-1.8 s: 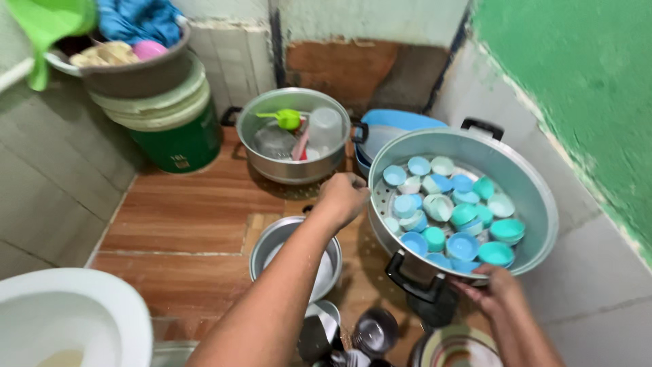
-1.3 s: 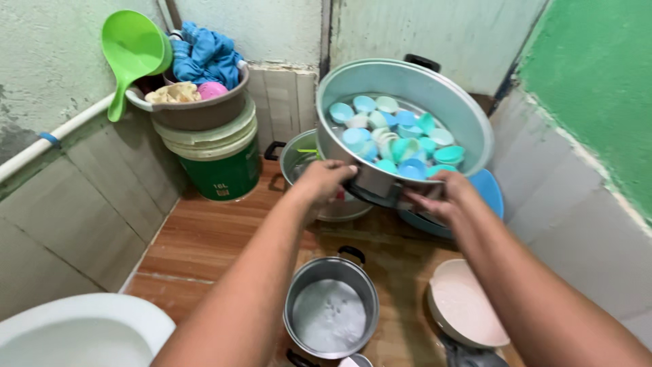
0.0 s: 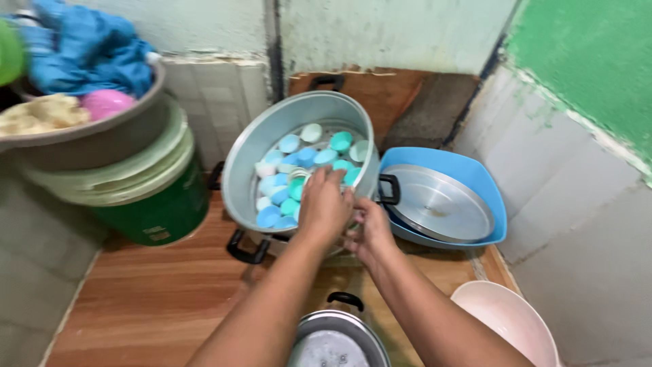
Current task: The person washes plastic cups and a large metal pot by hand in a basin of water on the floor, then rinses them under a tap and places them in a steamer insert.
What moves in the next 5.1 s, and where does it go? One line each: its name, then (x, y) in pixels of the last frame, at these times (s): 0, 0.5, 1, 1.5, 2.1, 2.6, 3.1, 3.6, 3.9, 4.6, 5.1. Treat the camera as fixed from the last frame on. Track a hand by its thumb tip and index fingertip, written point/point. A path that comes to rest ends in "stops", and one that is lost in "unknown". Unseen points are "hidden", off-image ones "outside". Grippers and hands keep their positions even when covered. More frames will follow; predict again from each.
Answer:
large metal lid with black knob: (436, 204) (441, 197) (499, 188) (493, 215) (457, 280) (351, 340) (339, 333) (346, 335) (341, 343) (333, 309) (333, 309)
pale pinkish-white plastic bowl: (507, 328) (507, 328) (507, 328) (507, 328) (507, 328) (486, 316) (484, 289) (492, 279) (472, 312) hidden hidden
left hand: (352, 190)/(345, 172) (420, 206)/(425, 196) (452, 212)/(451, 200) (468, 245)/(438, 213) (482, 290)/(458, 252) (398, 347)/(390, 298) (377, 339)/(366, 299) (400, 322)/(388, 302) outside/(364, 357) unknown
right hand: (358, 202)/(356, 211) (431, 232)/(435, 224) (501, 212)/(506, 201) (514, 183)/(549, 172) (574, 240)/(559, 244) (518, 350)/(517, 336) (484, 329)/(477, 329) (470, 323)/(460, 325) outside/(528, 323) unknown

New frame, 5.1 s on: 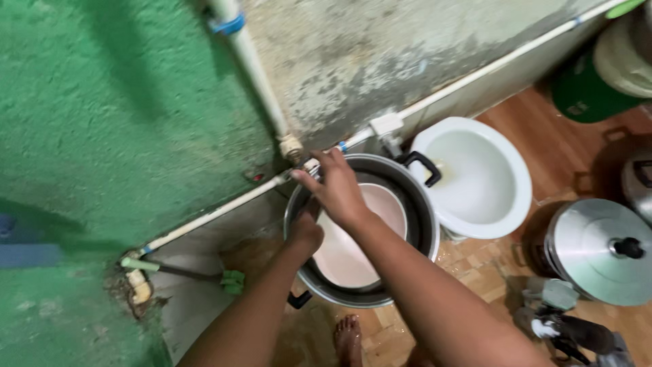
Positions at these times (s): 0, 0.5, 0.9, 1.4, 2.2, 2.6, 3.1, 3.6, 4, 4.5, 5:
pale pinkish-white plastic bowl: (357, 236) (348, 222) (335, 237) (337, 247) (333, 214) (349, 215) (447, 202) outside outside outside outside
brass tap handle: (304, 163) (280, 163) (285, 171) (287, 168) (287, 168) (287, 168) hidden hidden hidden hidden hidden
left hand: (318, 222)/(318, 192) (316, 198)/(318, 185) (313, 218)/(316, 197) (311, 220)/(311, 210) (295, 216)/(297, 199) (305, 193)/(308, 194) (413, 168)/(411, 154) outside/(635, 196) outside outside outside
right hand: (299, 174)/(316, 154) (285, 178)/(281, 158) (310, 186)/(295, 168) (322, 180)/(307, 190) (345, 191)/(345, 189) (387, 186)/(378, 185) (519, 191)/(497, 191) outside outside outside outside

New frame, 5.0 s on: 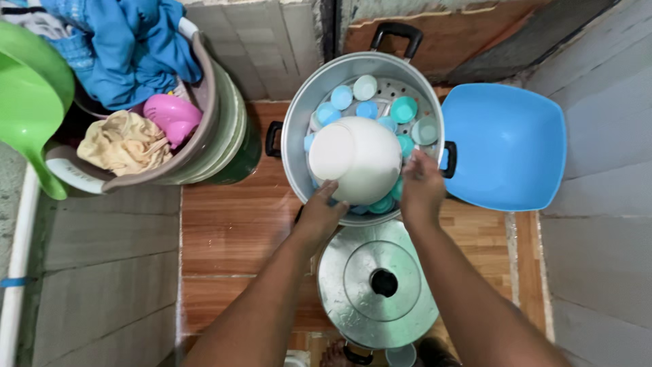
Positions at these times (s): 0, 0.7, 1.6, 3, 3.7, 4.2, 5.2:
large metal lid with black knob: (379, 283) (379, 283) (425, 283) (357, 139) (360, 129) (366, 132) (366, 132)
pale pinkish-white plastic bowl: (354, 160) (388, 153) (388, 153) hidden hidden hidden hidden
square blue plastic basin: (500, 147) (500, 147) (500, 147) (500, 147) (500, 147) (500, 147) (526, 176)
left hand: (347, 203)/(337, 180) (421, 202)/(418, 193) (412, 244)/(411, 237) (287, 157)/(291, 151) (297, 152)/(300, 147) (424, 151)/(427, 144) (503, 244)/(505, 240)
right hand: (407, 169)/(417, 154) (468, 199)/(469, 201) (400, 277)/(408, 261) (316, 149)/(329, 124) (317, 151)/(326, 107) (474, 152)/(492, 137) (506, 239)/(504, 226)

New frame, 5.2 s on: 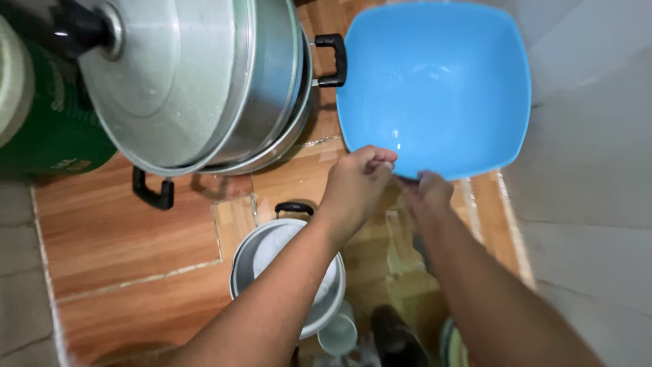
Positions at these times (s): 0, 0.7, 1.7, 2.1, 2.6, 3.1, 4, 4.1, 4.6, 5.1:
square blue plastic basin: (433, 90) (503, 238) hidden hidden hidden hidden hidden hidden hidden hidden
right hand: (425, 167)/(423, 154) outside/(493, 346) unknown

